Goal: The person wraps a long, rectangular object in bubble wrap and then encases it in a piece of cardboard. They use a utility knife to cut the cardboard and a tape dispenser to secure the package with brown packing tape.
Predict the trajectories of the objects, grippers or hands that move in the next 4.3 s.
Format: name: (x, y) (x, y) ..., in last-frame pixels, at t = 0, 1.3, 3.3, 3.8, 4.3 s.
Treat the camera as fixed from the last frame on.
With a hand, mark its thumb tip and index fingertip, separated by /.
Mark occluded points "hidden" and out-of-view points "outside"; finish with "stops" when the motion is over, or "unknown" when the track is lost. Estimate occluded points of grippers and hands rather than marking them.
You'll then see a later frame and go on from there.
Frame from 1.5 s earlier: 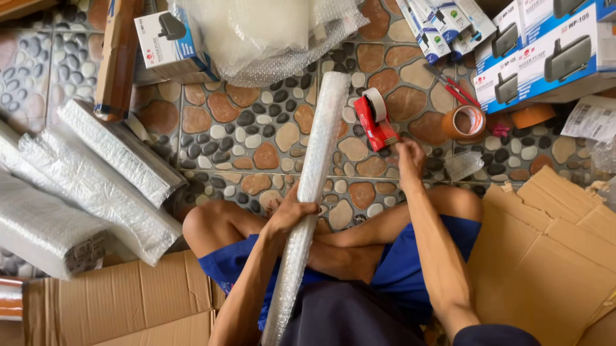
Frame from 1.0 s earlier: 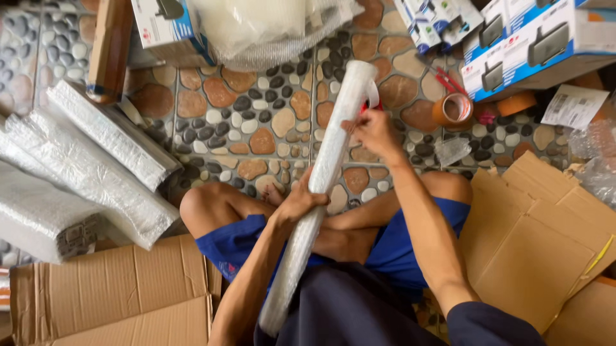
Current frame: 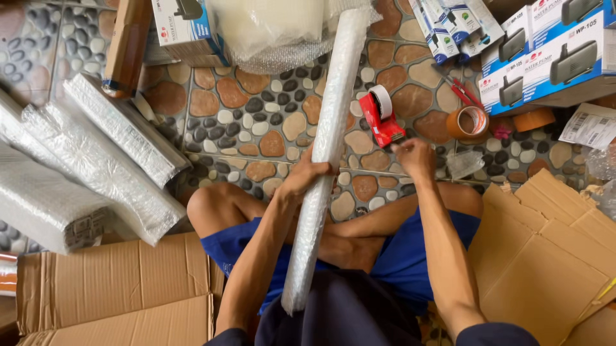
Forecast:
long bubble-wrapped object: (325, 159) (268, 106) (420, 53) (417, 36) (417, 36)
red tape dispenser: (382, 117) (382, 117) (382, 117) (384, 86) (379, 39)
creased cardboard sheet: hidden hidden outside (147, 248) (252, 69)
left hand: (340, 172)/(329, 140) (279, 94)/(265, 81) (98, 273)/(49, 290) unknown
right hand: (395, 147)/(402, 148) (394, 104)/(396, 102) (426, 131)/(432, 123) (369, 120)/(399, 106) (413, 81)/(360, 75)

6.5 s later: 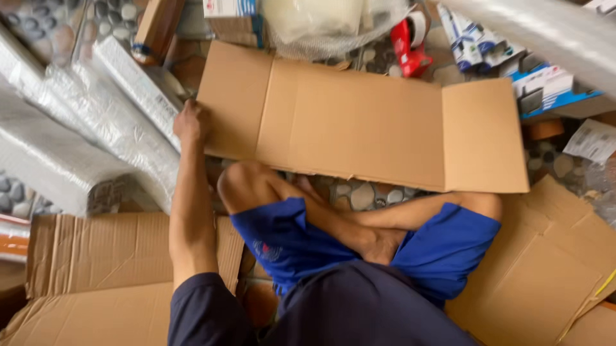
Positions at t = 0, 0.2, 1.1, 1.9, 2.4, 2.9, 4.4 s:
long bubble-wrapped object: hidden (377, 88) (305, 128) (318, 104) stops
creased cardboard sheet: (356, 123) (376, 137) (354, 148) (354, 148) (348, 150) (346, 140) (347, 130)
red utility knife: hidden hidden (405, 160) (416, 129) (399, 109) (393, 96) (389, 126)
left hand: (203, 112)/(195, 107) (220, 126)/(211, 119) (223, 116)/(203, 114) (288, 96)/(281, 77) (379, 98)/(370, 91) (382, 92)/(376, 93) (384, 80)/(382, 87)

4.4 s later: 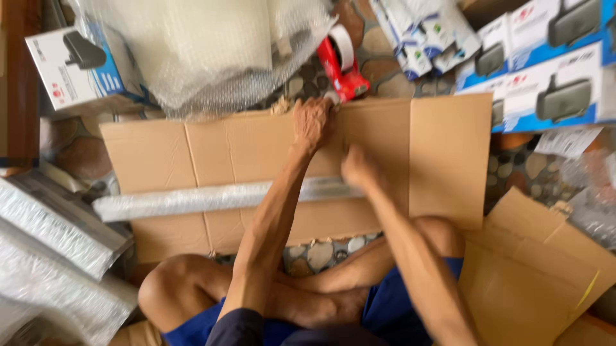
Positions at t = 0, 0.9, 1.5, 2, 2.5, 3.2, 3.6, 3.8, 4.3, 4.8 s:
long bubble-wrapped object: (231, 196) (231, 196) (231, 196) (231, 196) (231, 196) (217, 220) (253, 197) (276, 202) (297, 207) (295, 201)
creased cardboard sheet: (298, 173) (239, 173) (253, 202) (254, 182) (272, 169) (272, 169) (267, 182) (288, 201) (297, 185) (302, 179)
cardboard offcut: hidden (419, 157) (416, 141) (571, 213) (551, 257) (527, 310) stops
red utility knife: (347, 154) (358, 237) (490, 181) hidden hidden (451, 176) stops
left hand: (330, 101)/(330, 107) (347, 105)/(331, 106) (349, 123)/(324, 127) (243, 26)/(234, 56) (312, 186)/(310, 152) (205, 211)/(203, 186) (225, 195)/(221, 169) (262, 198)/(265, 175) (292, 208)/(289, 185) (295, 195)/(283, 188)
right hand: (347, 147)/(348, 148) (359, 241)/(363, 243) (467, 177)/(486, 187) outside unknown

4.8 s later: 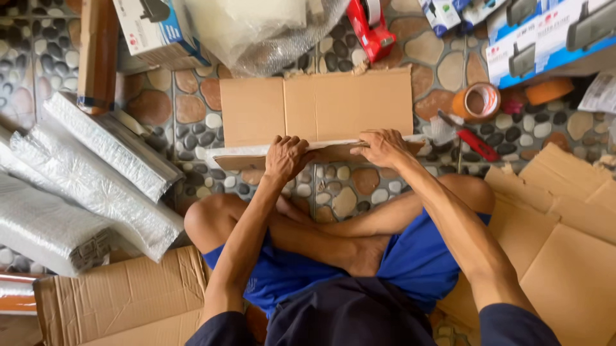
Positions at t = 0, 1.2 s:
left hand: (316, 154)/(305, 147) (303, 162)/(290, 138)
right hand: (354, 149)/(363, 146) (347, 160)/(353, 135)

